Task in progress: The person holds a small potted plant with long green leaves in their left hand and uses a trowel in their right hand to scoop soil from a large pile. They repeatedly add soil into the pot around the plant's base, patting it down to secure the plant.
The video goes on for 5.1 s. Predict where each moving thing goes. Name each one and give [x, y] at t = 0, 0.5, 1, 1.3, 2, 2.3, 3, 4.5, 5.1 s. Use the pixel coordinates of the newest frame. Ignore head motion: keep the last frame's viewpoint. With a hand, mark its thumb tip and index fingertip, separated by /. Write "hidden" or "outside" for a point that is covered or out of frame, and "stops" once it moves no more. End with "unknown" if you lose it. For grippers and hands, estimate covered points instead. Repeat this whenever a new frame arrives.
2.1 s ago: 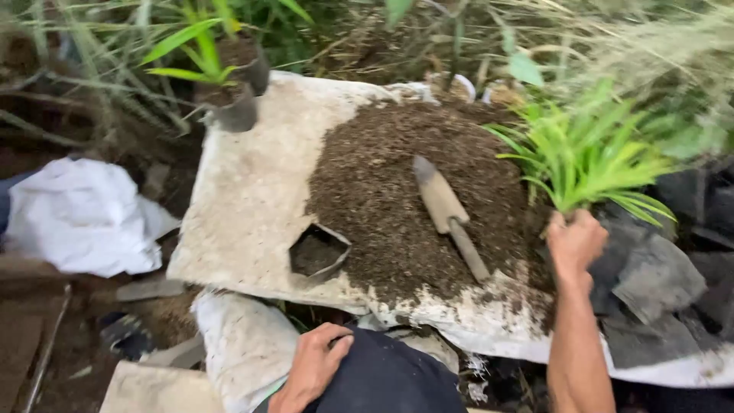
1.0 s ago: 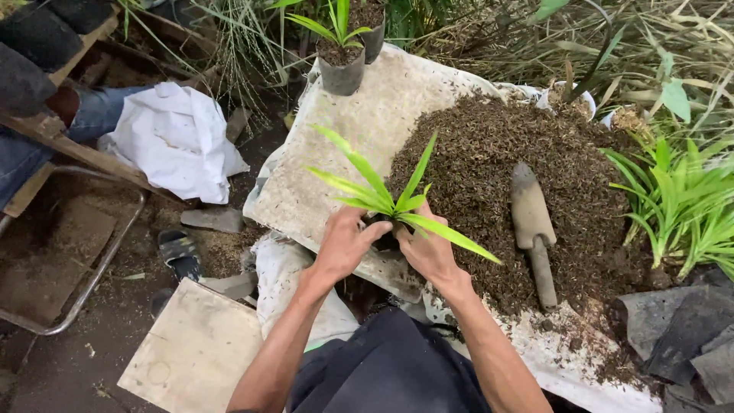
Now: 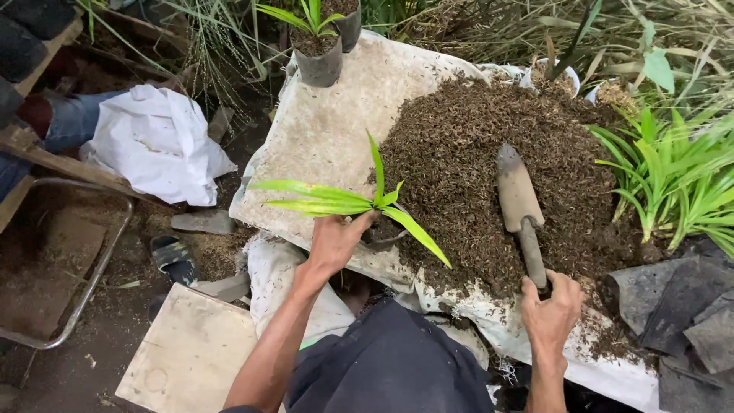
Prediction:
long-leaved green seedling: [369, 201] [374, 204] [398, 197] [391, 194] [374, 203] [373, 199] [367, 201] [374, 199] [375, 201]
garden trowel: [524, 218] [576, 205] [514, 238] [567, 254] [535, 258] [535, 253] [474, 253] [566, 261] [544, 258]
left hand: [369, 213]/[378, 213] [380, 212]/[380, 211] [399, 208]/[404, 197] [397, 209]/[398, 204] [378, 213]/[369, 240] [365, 218]/[368, 207] [370, 212]/[369, 235] [376, 211]/[352, 242] [377, 215]/[379, 210]
right hand: [528, 281]/[544, 276] [599, 232]/[631, 217] [507, 249]/[521, 237] [568, 261]/[590, 251] [550, 268]/[544, 259] [550, 262]/[550, 264] [486, 256]/[490, 244] [606, 273]/[609, 284] [556, 264]/[565, 268]

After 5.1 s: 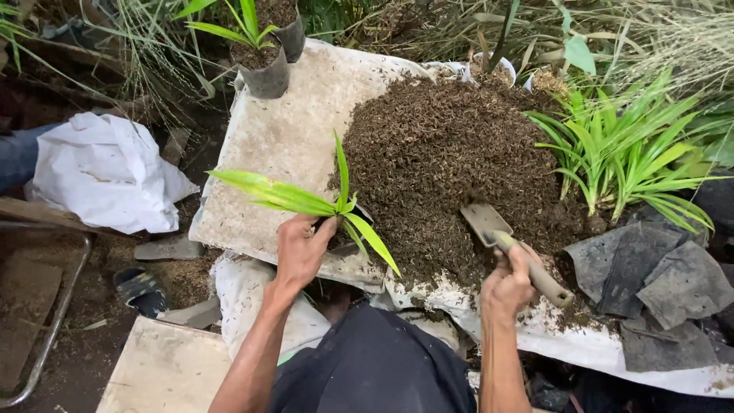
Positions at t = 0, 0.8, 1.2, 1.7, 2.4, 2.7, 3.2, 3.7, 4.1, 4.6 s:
long-leaved green seedling: [333, 205] [328, 199] [328, 197] [323, 200] [327, 204] [329, 208] [328, 207] [324, 211] [328, 214] [327, 221]
garden trowel: [505, 242] [513, 253] [437, 245] [392, 228] [384, 250] [491, 217] [528, 246] [503, 240] [506, 250] [429, 237]
left hand: [335, 220]/[338, 214] [332, 211]/[322, 240] [331, 208]/[327, 233] [326, 214]/[311, 244] [333, 220]/[307, 253] [327, 222]/[307, 254] [327, 220]/[305, 253] [329, 215]/[308, 258] [327, 226]/[304, 258] [323, 233]/[306, 267]
right hand: [514, 246]/[522, 249] [527, 266]/[533, 263] [447, 236]/[435, 235] [385, 228]/[391, 216] [381, 246]/[386, 241] [509, 217]/[519, 212] [539, 251]/[557, 249] [512, 249]/[526, 250] [520, 267]/[525, 266] [455, 246]/[453, 235]

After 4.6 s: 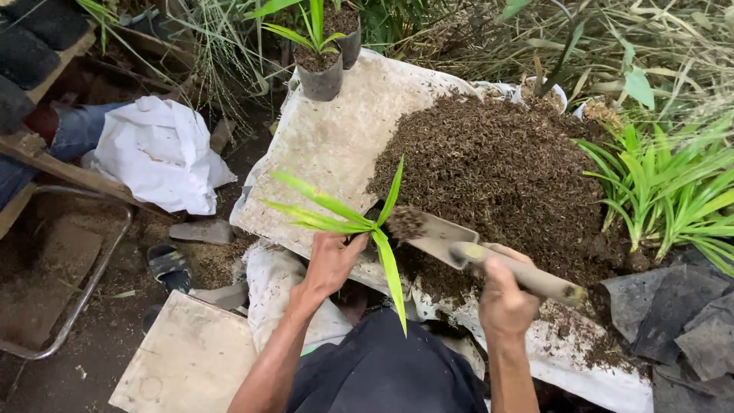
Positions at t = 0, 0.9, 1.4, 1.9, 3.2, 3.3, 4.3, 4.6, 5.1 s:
long-leaved green seedling: [370, 223] [370, 202] [371, 199] [375, 200] [374, 212] [373, 210] [369, 226] [370, 217] [375, 206]
garden trowel: [468, 251] [438, 254] [415, 266] [433, 255] [544, 276] [540, 269] [467, 251] [430, 244] [447, 252]
left hand: [366, 233]/[344, 264] [368, 220]/[362, 238] [369, 220]/[362, 236] [371, 224]/[370, 227] [370, 225]/[351, 258] [371, 225]/[348, 255] [366, 235]/[370, 240] [368, 227]/[375, 222] [371, 226]/[356, 246]
right hand: [494, 263]/[492, 252] [436, 261]/[435, 253] [410, 264]/[418, 253] [427, 254]/[427, 250] [560, 293]/[567, 288] [555, 287]/[555, 276] [484, 263]/[493, 248] [425, 267]/[428, 248] [447, 257]/[448, 247]

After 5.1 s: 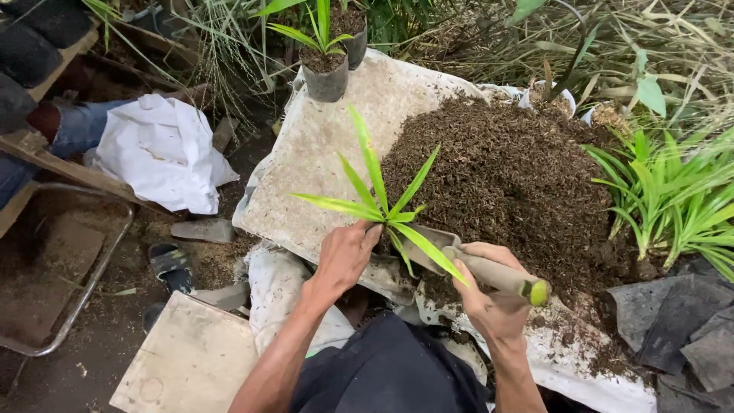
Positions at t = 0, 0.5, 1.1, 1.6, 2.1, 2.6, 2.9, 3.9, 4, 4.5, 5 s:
garden trowel: [456, 259] [452, 253] [536, 243] [508, 224] [542, 224] [447, 207] [449, 210] [564, 234] [566, 242] [498, 279] [556, 308]
left hand: [379, 231]/[363, 250] [376, 223]/[377, 229] [374, 230]/[374, 218] [380, 236]/[376, 223] [375, 238]/[372, 247] [375, 238]/[373, 248] [377, 236]/[376, 244] [375, 232]/[367, 248] [374, 234]/[364, 252] [385, 230]/[387, 237] [385, 229]/[384, 221]
right hand: [456, 264]/[458, 254] [445, 257]/[449, 250] [530, 265]/[555, 261] [506, 257]/[520, 249] [490, 237]/[499, 241] [395, 215]/[403, 214] [405, 227]/[413, 227] [495, 239]/[499, 232] [526, 261]/[521, 246] [498, 300]/[495, 299] [548, 328]/[580, 320]

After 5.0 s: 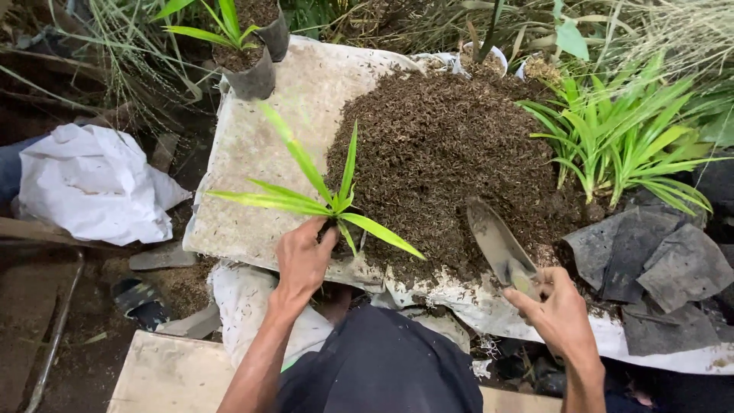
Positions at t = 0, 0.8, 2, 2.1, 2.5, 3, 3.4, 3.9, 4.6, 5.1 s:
long-leaved green seedling: [330, 204] [327, 211] [323, 222] [324, 222] [331, 210] [328, 209] [328, 208] [349, 209] [332, 210] [325, 209]
black plastic bag pot: [346, 234] [341, 238] [334, 237] [336, 234] [345, 237] [344, 238] [344, 239] [359, 243] [350, 238] [344, 234]
garden trowel: [514, 268] [494, 245] [411, 216] [419, 213] [438, 187] [401, 212] [395, 212] [418, 222] [383, 201] [509, 206]
left hand: [330, 227]/[332, 217] [324, 233]/[329, 252] [323, 231]/[316, 259] [327, 233]/[320, 260] [335, 230]/[326, 245] [325, 235]/[325, 230] [329, 234]/[325, 239] [343, 234]/[340, 247] [330, 228]/[321, 244] [334, 226]/[324, 247]
right hand: [507, 290]/[537, 275] [486, 263]/[496, 257] [422, 229]/[420, 218] [419, 231]/[427, 211] [396, 207]/[397, 211] [359, 223]/[371, 215] [350, 224]/[361, 216] [359, 239]/[370, 221] [348, 220]/[361, 211] [472, 234]/[492, 201]

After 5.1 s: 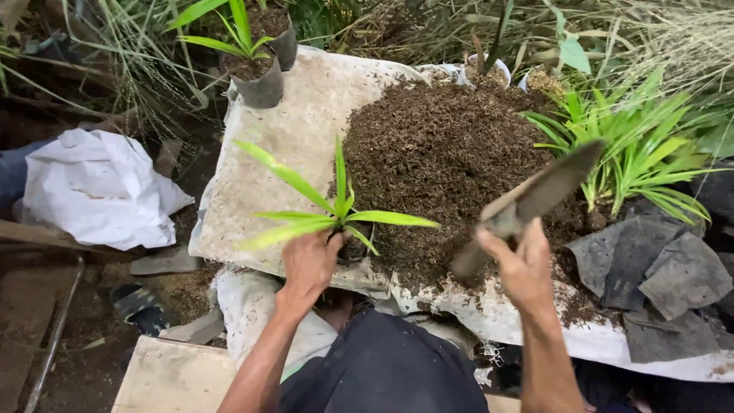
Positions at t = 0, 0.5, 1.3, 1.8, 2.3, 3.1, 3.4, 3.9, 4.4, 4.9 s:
garden trowel: [516, 213] [540, 323] [500, 256] [432, 237] [421, 213] [431, 206] [396, 204] [409, 208] [396, 211] [400, 211]
left hand: [343, 232]/[333, 253] [345, 234]/[328, 274] [335, 235]/[333, 226] [340, 243]/[343, 253] [340, 249]/[340, 237] [335, 241]/[326, 256] [337, 239]/[330, 248] stops
right hand: [480, 241]/[500, 208] [549, 347]/[558, 313] [496, 283]/[506, 255] [441, 263]/[426, 235] [419, 223]/[409, 211] [388, 222]/[396, 206] [347, 224]/[355, 207] [368, 227]/[370, 218] [359, 224]/[364, 235] [357, 232]/[375, 216]

